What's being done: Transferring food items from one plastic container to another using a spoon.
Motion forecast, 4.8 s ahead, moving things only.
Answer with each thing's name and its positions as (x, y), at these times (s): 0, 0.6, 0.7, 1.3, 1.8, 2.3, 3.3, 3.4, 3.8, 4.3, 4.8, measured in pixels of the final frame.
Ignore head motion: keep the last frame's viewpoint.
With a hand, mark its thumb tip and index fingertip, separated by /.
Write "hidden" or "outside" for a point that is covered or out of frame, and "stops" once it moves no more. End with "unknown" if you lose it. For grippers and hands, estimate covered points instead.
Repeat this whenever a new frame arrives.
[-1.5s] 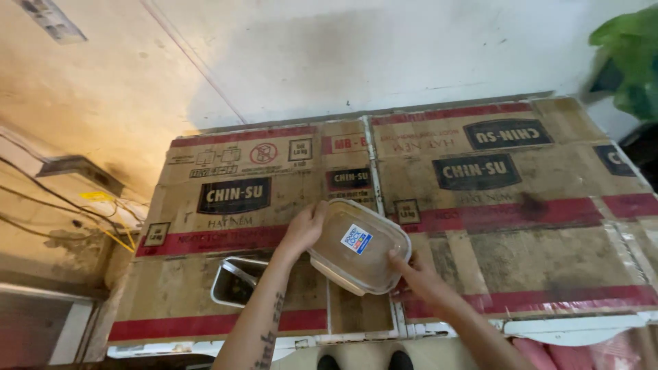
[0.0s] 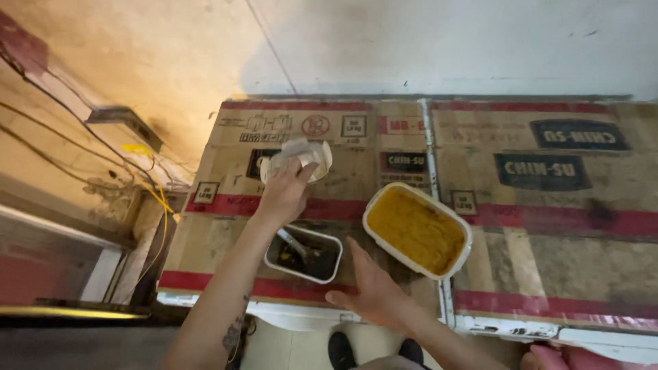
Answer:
small white rectangular container: (303, 254) (345, 245) (345, 246) (406, 248) (502, 220) (482, 206) (460, 203) (460, 204) (461, 200) (459, 206) (448, 202)
metal spoon: (297, 247) (336, 238) (337, 237) (400, 245) (572, 208) (455, 182) (372, 221) (370, 223) (371, 213) (381, 196) (446, 195)
left hand: (304, 190)/(315, 167) (304, 228)/(297, 223) (303, 228)/(296, 220) (350, 237)/(356, 234) (364, 226)/(370, 207) (310, 210)/(317, 202) (332, 234)/(341, 232) (332, 235)/(341, 233) (321, 229)/(329, 226) (310, 212)/(320, 207) (388, 222)/(405, 216)
right hand: (325, 296)/(351, 237) (333, 276)/(364, 230) (335, 280)/(364, 232) (363, 283)/(392, 221) (405, 258)/(447, 207) (435, 243)/(492, 206) (445, 239)/(500, 206) (447, 238)/(501, 206) (446, 234)/(503, 205) (441, 244)/(493, 208) (405, 249)/(452, 202)

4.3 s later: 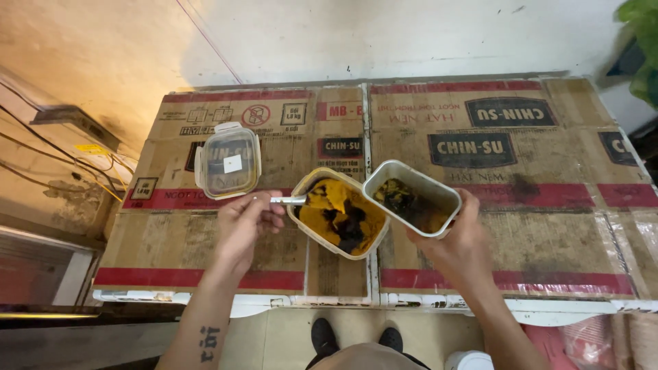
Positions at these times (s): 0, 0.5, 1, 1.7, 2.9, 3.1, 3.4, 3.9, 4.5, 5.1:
small white rectangular container: (411, 198) (377, 200) (394, 199) (389, 207) (426, 200) (425, 199) (413, 201) (388, 209) (401, 197) (405, 192)
metal spoon: (302, 200) (364, 196) (365, 188) (365, 183) (320, 213) (317, 210) (308, 192) (370, 194) (300, 184) (315, 216)
left hand: (268, 199)/(280, 194) (345, 211)/(363, 203) (339, 202)/(355, 188) (330, 192)/(343, 186) (287, 213)/(298, 209) (281, 208)/(291, 205) (266, 188)/(278, 184) (346, 218)/(360, 207) (272, 193)/(281, 184) (289, 212)/(297, 210)
right hand: (404, 228)/(456, 189) (368, 235)/(415, 184) (383, 229)/(431, 182) (382, 238)/(423, 182) (416, 229)/(467, 187) (416, 226)/(469, 187) (402, 233)/(452, 189) (374, 235)/(424, 184) (391, 229)/(443, 182) (394, 226)/(445, 180)

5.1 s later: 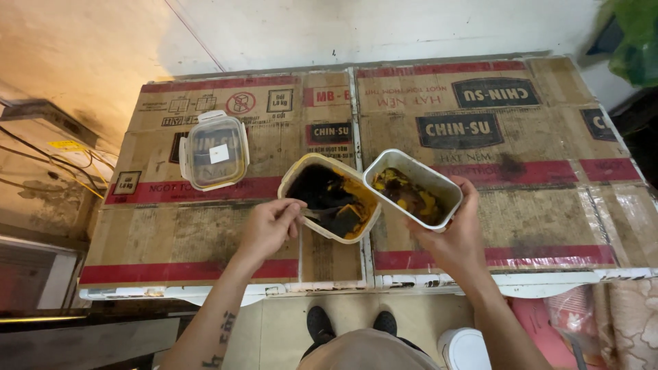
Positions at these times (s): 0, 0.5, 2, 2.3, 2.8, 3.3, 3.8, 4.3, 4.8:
small white rectangular container: (412, 189) (412, 189) (397, 194) (382, 196) (390, 194) (409, 184) (413, 186) (415, 190) (402, 193)
metal spoon: (322, 213) (326, 211) (339, 156) (359, 181) (373, 184) (300, 191) (320, 209) (309, 202) (317, 164)
left hand: (296, 208)/(304, 206) (311, 214)/(320, 210) (296, 148)/(309, 146) (331, 190)/(341, 181) (343, 215)/(360, 200) (276, 198)/(283, 188) (289, 206)/(298, 203) (273, 199)/(284, 196) (274, 157)/(286, 155)
right hand: (401, 223)/(453, 178) (400, 219)/(453, 176) (390, 225)/(442, 174) (382, 228)/(427, 173) (391, 225)/(436, 171) (403, 217)/(451, 169) (399, 217)/(454, 172) (406, 220)/(456, 179) (392, 224)/(445, 176)

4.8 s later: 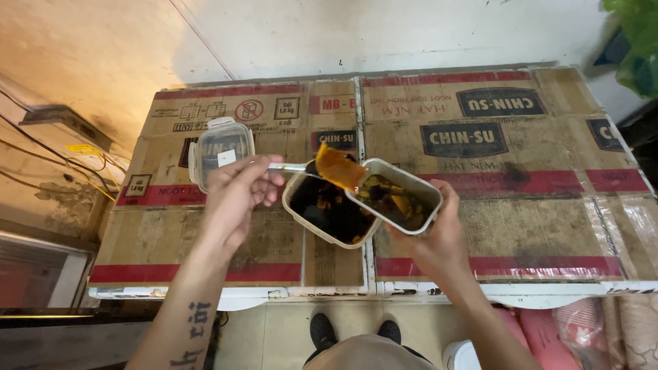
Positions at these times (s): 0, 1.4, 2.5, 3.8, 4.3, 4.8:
small white rectangular container: (395, 196) (408, 182) (402, 195) (403, 186) (408, 188) (398, 191)
metal spoon: (309, 168) (299, 198) (317, 178) (314, 208) (311, 204) (325, 171)
left hand: (265, 161)/(277, 158) (273, 200)/(281, 197) (269, 170)/(282, 167) (284, 208)/(291, 204) (271, 203)/(281, 199) (277, 166)/(288, 163)
right hand: (386, 228)/(438, 180) (401, 215)/(454, 172) (390, 225)/(442, 180) (389, 218)/(441, 174) (396, 218)/(447, 177) (382, 227)/(438, 179)

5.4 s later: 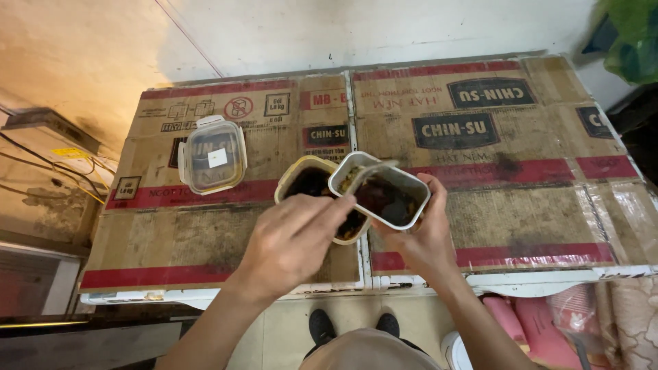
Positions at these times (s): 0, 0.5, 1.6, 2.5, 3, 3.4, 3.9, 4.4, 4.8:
small white rectangular container: (379, 190) (396, 188) (405, 180) (411, 178) (410, 181) (403, 184) (389, 190) (377, 191) (387, 185)
metal spoon: (367, 174) (297, 179) (330, 191) (318, 215) (304, 203) (297, 197) (326, 157) (365, 176) (310, 161)
left hand: (333, 211)/(356, 195) (275, 186)/(285, 183) (329, 206)/(335, 202) (291, 210)/(300, 209) (269, 199)/(278, 197) (258, 190)/(269, 189) (283, 142)/(295, 140) (340, 201)/(356, 192) (278, 183)/(289, 173)
right hand: (374, 227)/(423, 176) (388, 223)/(439, 177) (390, 210)/(445, 168) (394, 206)/(452, 167) (396, 211)/(451, 171) (390, 215)/(444, 174) (376, 223)/(426, 174) (372, 222)/(419, 171) (382, 221)/(433, 170)

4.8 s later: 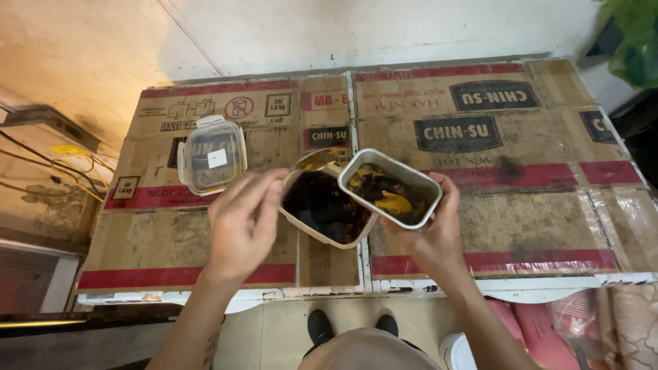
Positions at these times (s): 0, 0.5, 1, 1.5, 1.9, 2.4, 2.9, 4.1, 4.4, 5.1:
small white rectangular container: (390, 188) (403, 185) (404, 186) (402, 185) (400, 187) (388, 195) (386, 194) (402, 191) (396, 195) (383, 196)
metal spoon: (311, 162) (306, 200) (282, 191) (313, 209) (296, 193) (338, 168) (368, 187) (302, 193) (309, 174) (373, 183)
left hand: (278, 184)/(290, 175) (290, 204)/(298, 208) (269, 197)/(278, 190) (276, 205)/(286, 203) (249, 189)/(261, 187) (293, 167)/(305, 161) (346, 211)/(362, 199) (261, 195)/(270, 191) (261, 172)/(273, 168) (343, 226)/(356, 203)
right hand: (384, 225)/(437, 174) (390, 217)/(445, 173) (388, 217)/(444, 173) (390, 217)/(444, 173) (391, 221)/(443, 176) (381, 227)/(433, 182) (379, 228)/(428, 183) (396, 224)/(445, 180) (390, 227)/(441, 181) (380, 231)/(419, 185)

